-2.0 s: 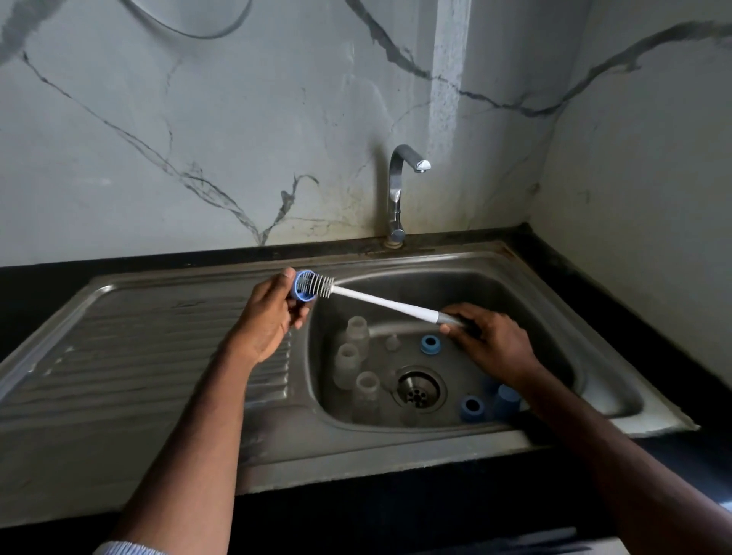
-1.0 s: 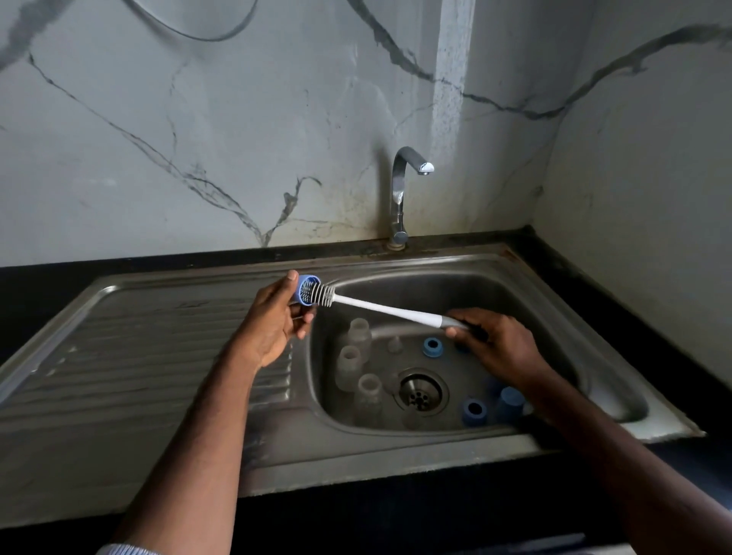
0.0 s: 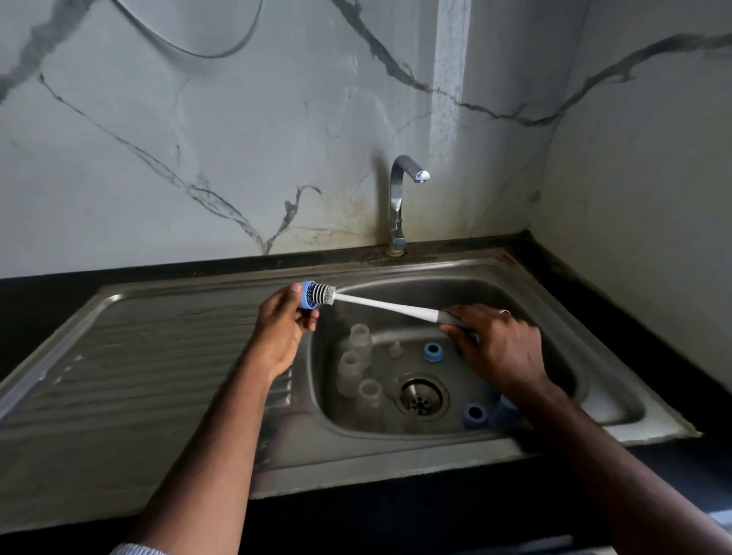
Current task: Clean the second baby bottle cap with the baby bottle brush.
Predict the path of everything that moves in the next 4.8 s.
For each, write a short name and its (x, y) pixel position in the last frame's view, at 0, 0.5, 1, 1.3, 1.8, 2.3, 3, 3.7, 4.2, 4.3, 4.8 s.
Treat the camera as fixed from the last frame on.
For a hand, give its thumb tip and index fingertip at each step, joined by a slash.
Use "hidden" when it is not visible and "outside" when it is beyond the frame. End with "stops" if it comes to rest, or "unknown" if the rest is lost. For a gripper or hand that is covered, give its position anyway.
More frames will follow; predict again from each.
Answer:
white and grey bottle brush: (392, 307) (388, 297) (393, 302) (387, 305) (385, 297) (381, 294) (382, 303) (380, 304) (390, 306) (388, 300) (379, 293)
blue bottle screw ring: (308, 295) (319, 291) (305, 284) (300, 287) (313, 285) (322, 286) (300, 284) (305, 288) (322, 292) (317, 285) (337, 289)
left hand: (298, 286)/(312, 288) (322, 297)/(319, 283) (316, 288)/(306, 275) (309, 290)/(299, 276) (311, 292)/(309, 272) (323, 290)/(322, 276) (297, 281)/(302, 280) (301, 280)/(315, 281) (317, 287)/(319, 281) (317, 288)/(312, 275) (342, 301)/(335, 286)
right hand: (447, 328)/(450, 311) (440, 323)/(444, 316) (446, 325)/(449, 318) (442, 328)/(443, 320) (439, 322)/(441, 319) (433, 323)/(435, 318) (440, 329)/(438, 319) (433, 329)/(434, 313) (446, 326)/(446, 315) (445, 327)/(444, 315) (432, 324)/(436, 315)

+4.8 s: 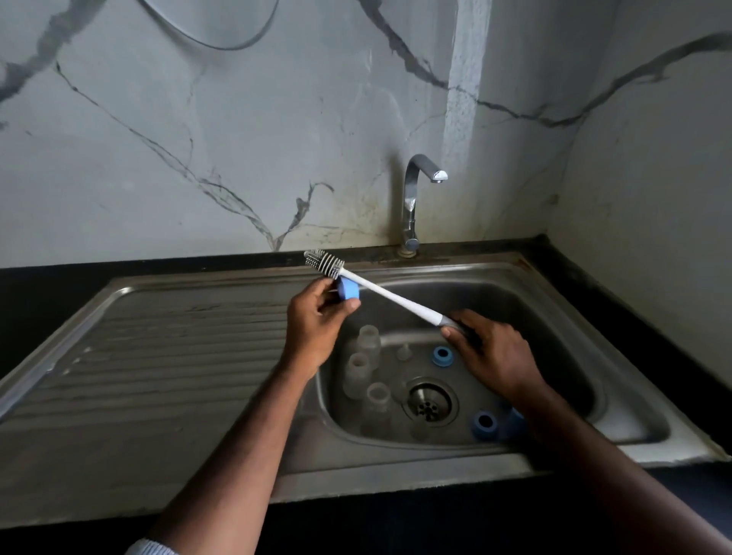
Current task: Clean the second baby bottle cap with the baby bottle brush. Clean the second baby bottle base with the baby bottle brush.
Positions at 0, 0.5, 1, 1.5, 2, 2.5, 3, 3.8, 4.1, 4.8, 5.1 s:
white and grey bottle brush: (391, 295) (410, 298) (397, 306) (391, 297) (405, 298) (423, 295) (459, 307) (505, 316) (507, 317) (482, 310) (456, 321)
blue bottle screw ring: (348, 289) (342, 288) (334, 280) (329, 280) (341, 283) (348, 294) (415, 323) (468, 392) stops
tall blue bottle cap: hidden hidden hidden hidden hidden (509, 387) (509, 387) (509, 387) (509, 387) (377, 300) (355, 292)
left hand: (353, 302)/(346, 287) (349, 302)/(341, 276) (332, 284)/(336, 263) (326, 280)/(333, 274) (338, 280)/(343, 273) (359, 309)/(352, 286) (421, 340)/(422, 310) (457, 389)/(472, 370) (492, 391)/(512, 361) (371, 300)/(371, 288) (345, 289)/(351, 287)
right hand: (446, 329)/(449, 320) (464, 328)/(461, 322) (455, 335)/(453, 328) (446, 332)/(443, 329) (458, 331)/(456, 330) (472, 322)/(474, 322) (502, 328)/(506, 329) (555, 336)/(568, 331) (557, 339)/(568, 333) (541, 336)/(541, 326) (521, 344)/(520, 328)

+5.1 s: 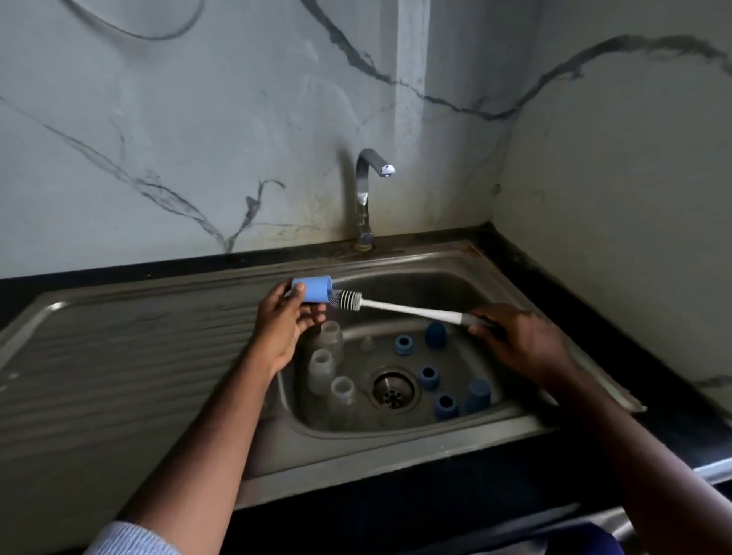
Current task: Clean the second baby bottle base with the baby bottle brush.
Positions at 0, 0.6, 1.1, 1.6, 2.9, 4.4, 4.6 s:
white and grey bottle brush: (412, 310) (370, 284) (372, 284) (379, 284) (389, 279) (371, 298) (369, 301)
tall blue bottle cap: (312, 289) (302, 274) (296, 283) (284, 285) (284, 280) (293, 290) (300, 297)
left hand: (302, 288)/(308, 285) (299, 288)/(289, 264) (289, 281)/(289, 273) (280, 278)/(286, 282) (267, 274)/(279, 280) (285, 298)/(287, 275) (295, 302)/(293, 280)
right hand: (472, 327)/(471, 312) (429, 304)/(432, 299) (441, 293)/(441, 279) (440, 294)/(439, 280) (450, 301)/(451, 282) (436, 311)/(438, 295) (435, 311)/(438, 299)

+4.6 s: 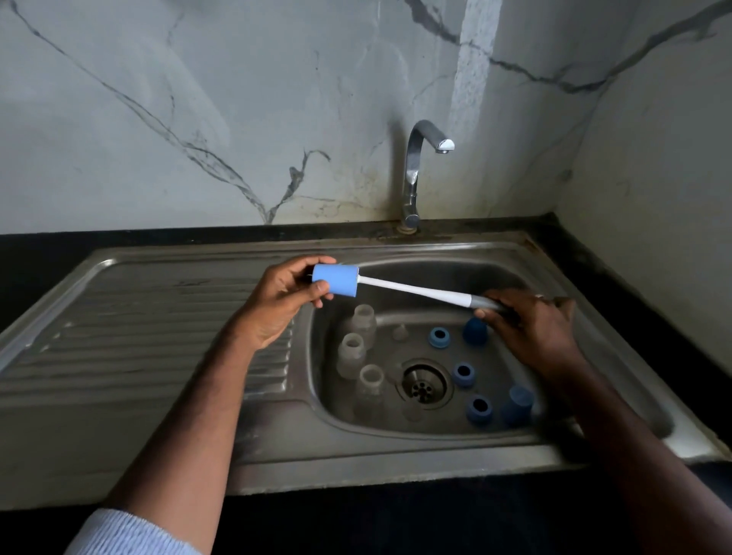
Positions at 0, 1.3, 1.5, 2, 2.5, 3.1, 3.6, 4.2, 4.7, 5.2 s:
white and grey bottle brush: (409, 289) (401, 300) (398, 290) (399, 297) (395, 292) (390, 291) (393, 293) (405, 293) (399, 280) (396, 275)
tall blue bottle cap: (336, 279) (328, 286) (327, 271) (329, 277) (325, 264) (312, 270) (312, 276) (313, 257) (330, 265) (337, 266)
left hand: (330, 284)/(330, 261) (325, 295)/(326, 269) (325, 276)/(325, 264) (326, 278)/(326, 263) (326, 275)/(321, 253) (303, 254)/(314, 268) (305, 253)/(317, 274) (307, 250)/(313, 245) (329, 262)/(324, 249) (336, 264)/(330, 248)
right hand: (483, 310)/(486, 295) (473, 319)/(476, 300) (462, 309)/(464, 307) (463, 316)/(456, 309) (458, 312)/(454, 314) (454, 314)/(454, 293) (458, 311)/(458, 296) (463, 303)/(463, 338) (452, 311)/(450, 313) (447, 312)/(444, 314)

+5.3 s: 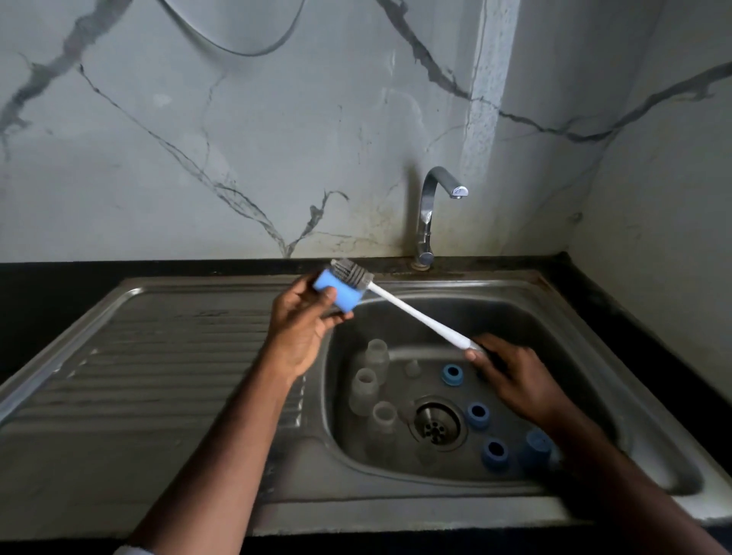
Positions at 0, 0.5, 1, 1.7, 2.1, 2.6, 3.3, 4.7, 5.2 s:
white and grey bottle brush: (419, 315) (431, 318) (418, 312) (411, 320) (424, 327) (410, 323) (423, 332) (428, 313) (415, 309)
tall blue bottle cap: (339, 289) (301, 282) (351, 293) (336, 303) (322, 296) (355, 309) (333, 299) (334, 290) (359, 296)
left hand: (337, 290)/(331, 276) (301, 280)/(301, 266) (347, 290)/(345, 282) (351, 316)/(337, 291) (342, 310)/(329, 281) (363, 330)/(362, 302) (344, 325)/(339, 290) (339, 294)/(335, 284) (360, 299)/(358, 293)
right hand: (470, 348)/(466, 352) (486, 349)/(484, 350) (461, 350)/(464, 358) (465, 352)/(464, 347) (476, 352)/(474, 347) (466, 354)/(465, 344) (477, 357)/(475, 339) (477, 349)/(473, 359) (460, 350)/(456, 352)

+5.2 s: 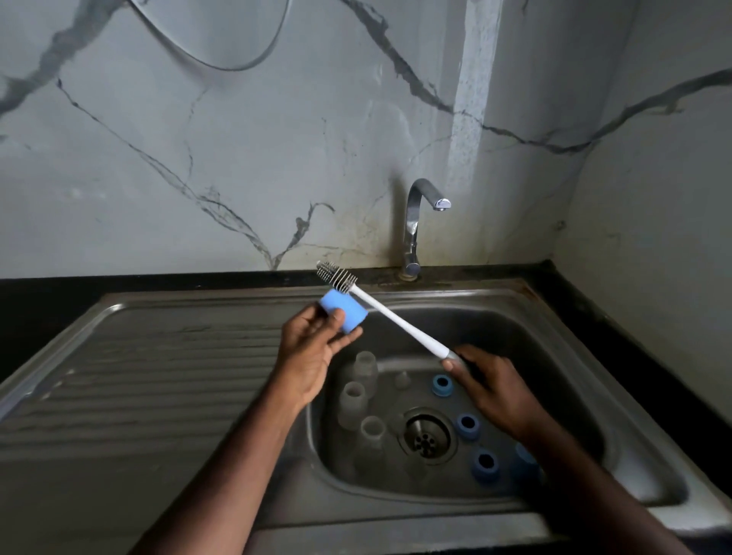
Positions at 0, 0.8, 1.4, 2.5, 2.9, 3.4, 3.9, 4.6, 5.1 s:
white and grey bottle brush: (400, 322) (424, 330) (403, 327) (404, 335) (409, 333) (402, 331) (401, 329) (415, 332) (414, 332)
tall blue bottle cap: (343, 310) (302, 303) (335, 315) (329, 318) (322, 311) (333, 315) (343, 318) (320, 308) (327, 313)
left hand: (343, 314)/(343, 307) (298, 304)/(307, 297) (347, 320)/(337, 308) (347, 328)/(335, 303) (340, 323)/(325, 295) (347, 327)/(336, 303) (355, 329)/(343, 304) (338, 323)/(323, 291) (332, 315)/(318, 296)
right hand: (446, 362)/(443, 365) (476, 361)/(470, 361) (447, 365)/(445, 370) (453, 367)/(450, 362) (461, 363)/(457, 359) (454, 363)/(451, 357) (454, 366)/(451, 361) (464, 365)/(459, 359) (465, 365)/(461, 367)

